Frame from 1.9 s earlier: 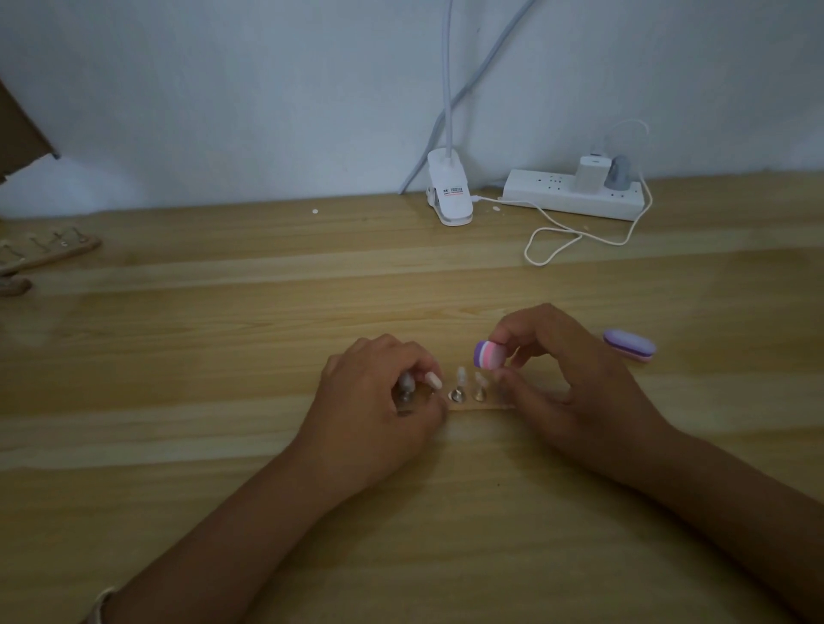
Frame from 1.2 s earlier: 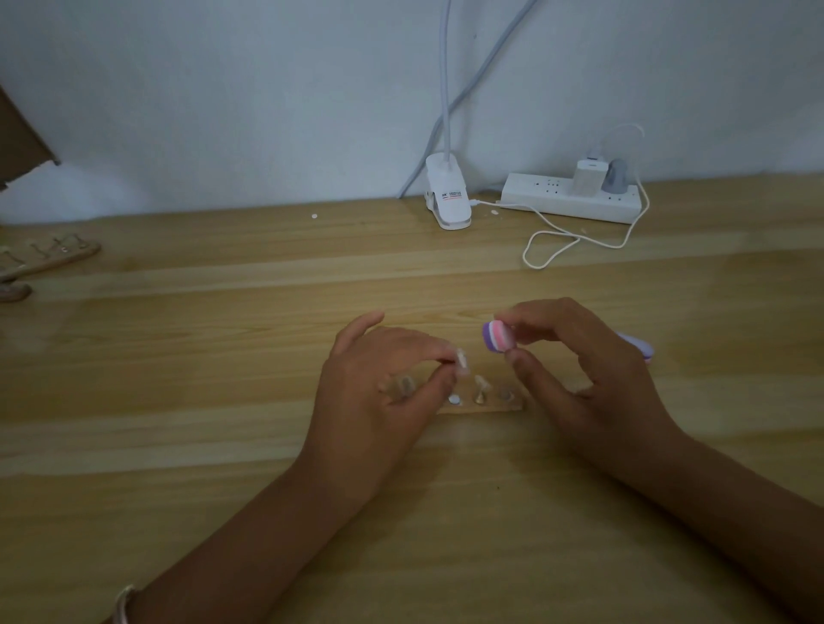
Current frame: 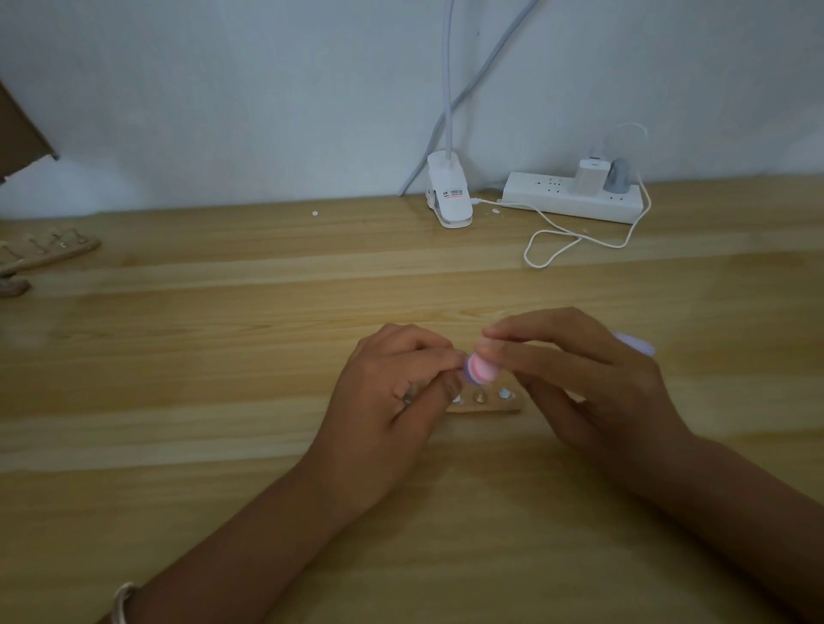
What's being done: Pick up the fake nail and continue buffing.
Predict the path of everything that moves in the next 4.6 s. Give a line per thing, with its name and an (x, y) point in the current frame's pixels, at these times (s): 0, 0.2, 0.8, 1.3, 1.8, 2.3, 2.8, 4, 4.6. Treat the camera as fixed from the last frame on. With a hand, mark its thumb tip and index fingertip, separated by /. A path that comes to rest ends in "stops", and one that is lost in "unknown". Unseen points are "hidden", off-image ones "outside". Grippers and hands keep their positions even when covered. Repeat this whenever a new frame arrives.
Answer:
pink and purple nail buffer block: (482, 368) (486, 363) (484, 361) (474, 374) (454, 394) (472, 369) (472, 372) (483, 352) (480, 356)
translucent fake nail on metal peg: (461, 372) (461, 374) (459, 370) (459, 361) (458, 352) (458, 346) (461, 350) (462, 368) hidden
left hand: (464, 365)/(478, 365) (461, 366)/(475, 364) (456, 363)/(476, 357) (451, 359)/(471, 351) (452, 362)/(465, 350) (454, 358)/(466, 350) (457, 365)/(466, 356) (457, 359)/(472, 364) (462, 362)/(471, 369)
right hand: (519, 354)/(489, 337) (521, 351)/(493, 332) (519, 350)/(493, 333) (514, 352)/(480, 341) (494, 369)/(463, 355) (500, 358)/(482, 342) (497, 361)/(482, 347) (515, 343)/(490, 325) (513, 352)/(483, 330)

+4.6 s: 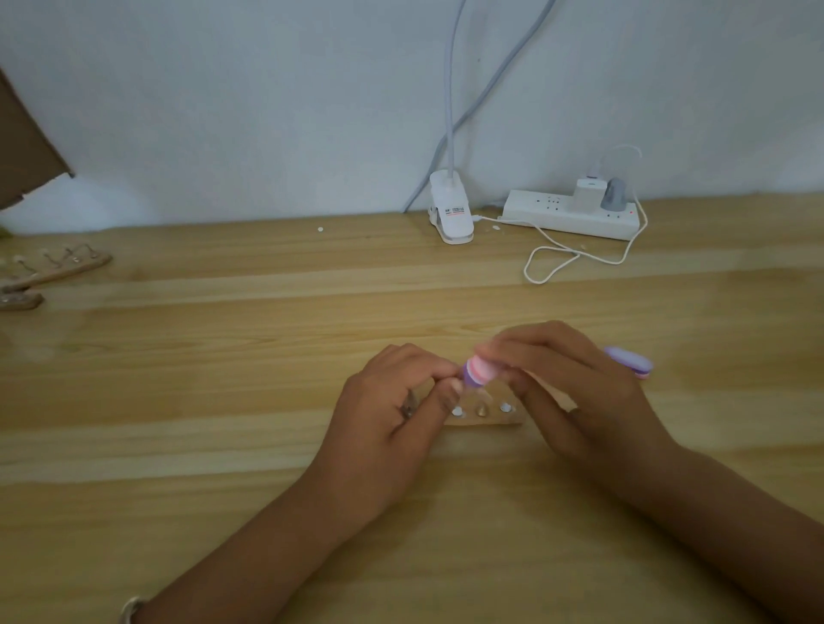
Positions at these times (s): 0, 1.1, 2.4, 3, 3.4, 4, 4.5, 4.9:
pink and purple nail buffer block: (482, 371) (461, 400) (479, 369) (471, 374) (479, 372) (476, 371) (464, 397) (478, 375)
right hand: (513, 367)/(484, 346) (491, 385)/(466, 376) (506, 368)/(487, 360) (497, 375)/(481, 354) (506, 370)/(487, 348) (506, 372)/(485, 344) (491, 391)/(469, 369) (507, 375)/(484, 351)

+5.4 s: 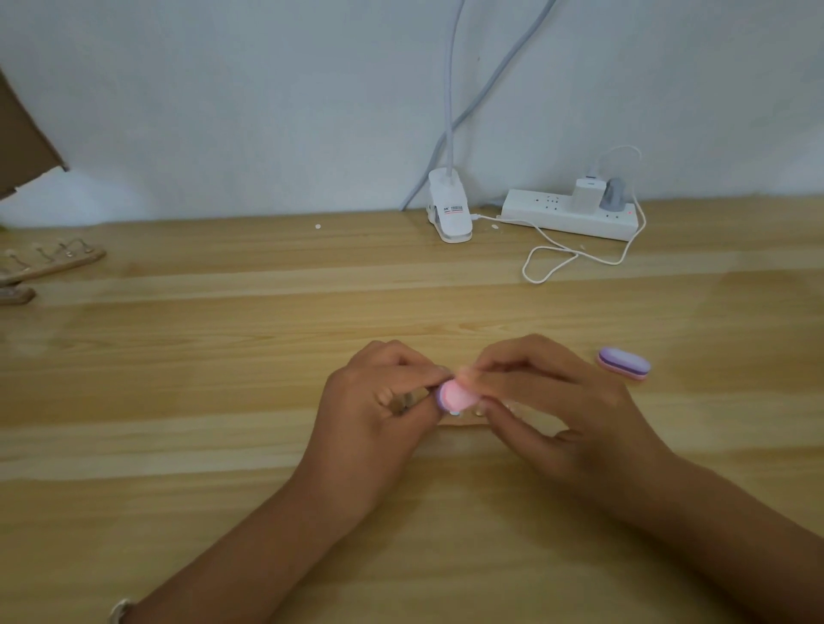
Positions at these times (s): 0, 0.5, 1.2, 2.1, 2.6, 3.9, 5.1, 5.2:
pink and purple nail buffer block: (457, 395) (493, 358) (489, 369) (495, 361) (453, 426) (465, 409) (495, 363) (476, 387)
translucent fake nail on metal peg: hidden (463, 390) (465, 388) (469, 387) hidden hidden (458, 374) hidden
left hand: (468, 393)/(468, 382) (464, 397)/(470, 384) (470, 396)/(473, 370) (472, 398)/(476, 394) (473, 403)/(485, 389) (473, 395)/(481, 390) (458, 376)/(464, 399) (461, 382)/(476, 384)
right hand: (486, 392)/(461, 370) (509, 366)/(498, 339) (509, 371)/(493, 343) (526, 357)/(495, 338) (480, 410)/(458, 417) (495, 393)/(472, 377) (515, 365)/(500, 350) (503, 379)/(482, 366)

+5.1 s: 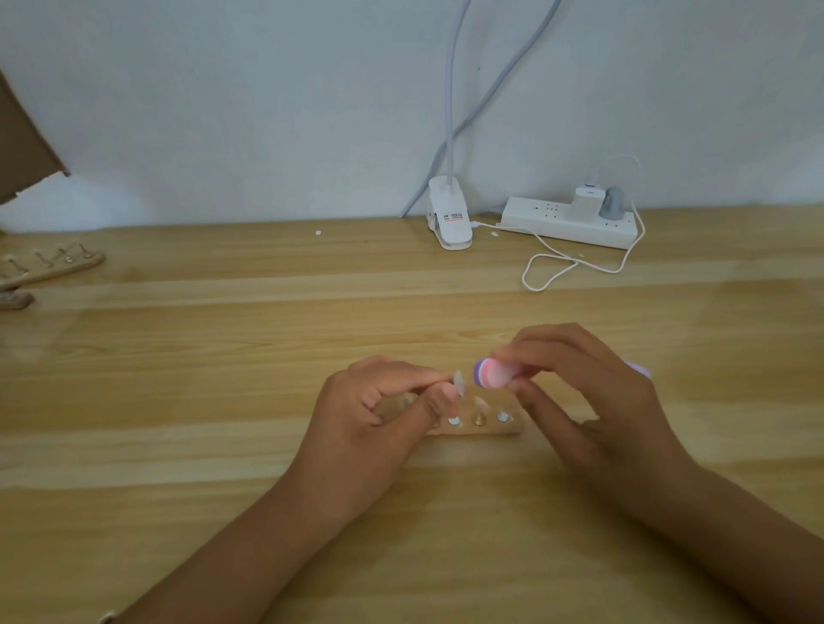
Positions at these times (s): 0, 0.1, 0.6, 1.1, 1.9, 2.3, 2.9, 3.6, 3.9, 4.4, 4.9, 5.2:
pink and purple nail buffer block: (496, 372) (476, 396) (480, 385) (480, 391) (495, 367) (522, 336) (495, 384) (499, 379) (494, 385) (465, 426) (479, 406) (481, 399)
left hand: (459, 386)/(465, 408) (462, 392)/(477, 394) (468, 385)/(484, 392) (472, 390)/(484, 399) (459, 386)/(473, 400) (451, 380)/(468, 412) (454, 388)/(455, 435) (455, 395)/(454, 433) (451, 391)/(447, 429) (451, 397)/(451, 433) (454, 402)/(446, 435) (453, 404)/(451, 437)
right hand: (515, 374)/(500, 359) (503, 389)/(483, 376) (508, 380)/(485, 370) (507, 384)/(487, 360) (517, 372)/(499, 350) (536, 348)/(519, 327) (524, 372)/(492, 352) (524, 371)/(495, 347) (522, 376)/(493, 352) (495, 406)/(464, 392) (506, 390)/(481, 369) (509, 387)/(480, 364)

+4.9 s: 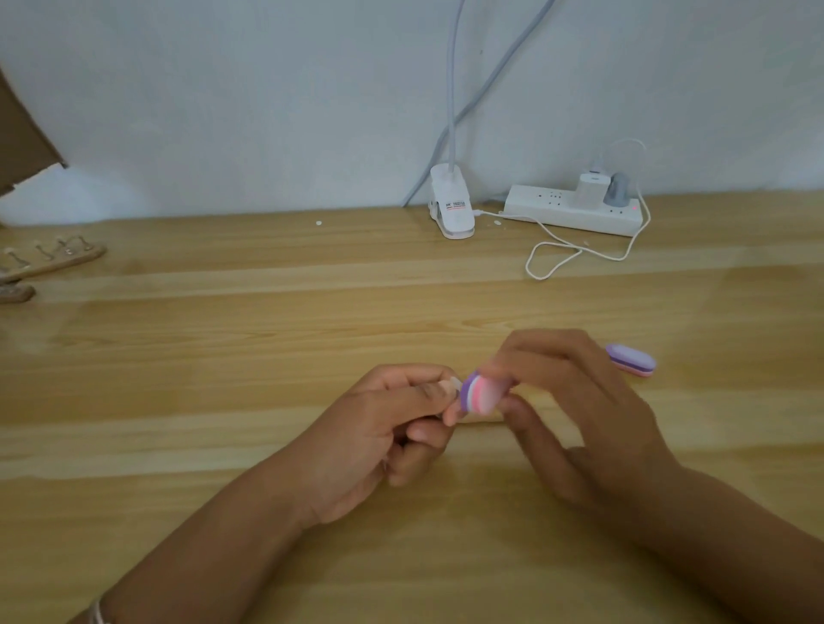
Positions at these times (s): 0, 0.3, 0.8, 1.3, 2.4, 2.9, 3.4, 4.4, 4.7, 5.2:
pink and purple nail buffer block: (484, 394) (485, 387) (486, 388) (481, 396) (487, 380) (484, 380) (494, 386) (488, 395) (491, 395) (501, 384)
translucent fake nail on metal peg: (456, 383) (456, 386) (458, 388) hidden (472, 394) (472, 396) (471, 398) hidden hidden (490, 406)
left hand: (458, 390)/(452, 423) (458, 392)/(456, 425) (459, 393)/(458, 434) (462, 390)/(459, 429) (465, 386)/(468, 434) (468, 379)/(482, 417) (487, 394)/(494, 418) (473, 396)/(479, 402) (488, 394)/(497, 405) (491, 400)/(503, 418)
right hand: (511, 377)/(485, 356) (515, 375)/(485, 352) (515, 375)/(483, 352) (506, 384)/(477, 359) (514, 369)/(484, 347) (484, 390)/(471, 373) (506, 384)/(482, 375) (494, 395)/(476, 380) (503, 395)/(483, 380) (506, 384)/(494, 372)

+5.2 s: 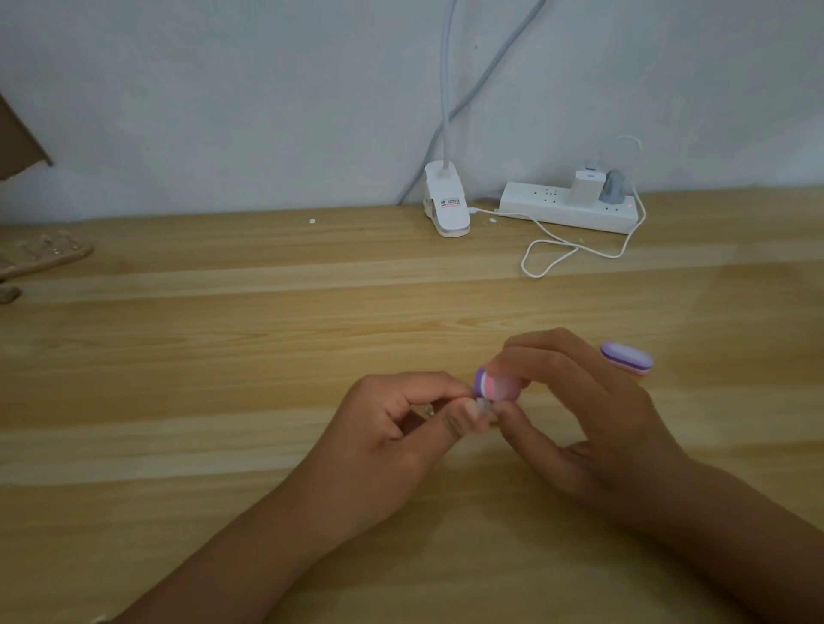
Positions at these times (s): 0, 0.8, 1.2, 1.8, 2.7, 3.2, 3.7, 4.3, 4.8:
pink and purple nail buffer block: (497, 385) (495, 410) (547, 364) (552, 373) (543, 403) (568, 406) (560, 394) (503, 370) (480, 398)
translucent fake nail on metal peg: (485, 408) (469, 396) (468, 384) (480, 372) (451, 403) (451, 403) hidden hidden hidden
left hand: (486, 401)/(499, 420) (467, 394)/(475, 439) (470, 384)/(484, 402) (472, 416)/(469, 373) (447, 422)/(441, 403) (477, 440)/(483, 393) (486, 420)/(500, 416) (463, 404)/(479, 394) (467, 407)/(487, 399)
right hand: (502, 384)/(489, 372) (506, 395)/(489, 379) (554, 387)/(530, 363) (475, 387)/(480, 362) (485, 414)/(470, 396) (483, 418)/(468, 383) (489, 414)/(468, 371) (497, 387)/(481, 339) (494, 395)/(475, 380)

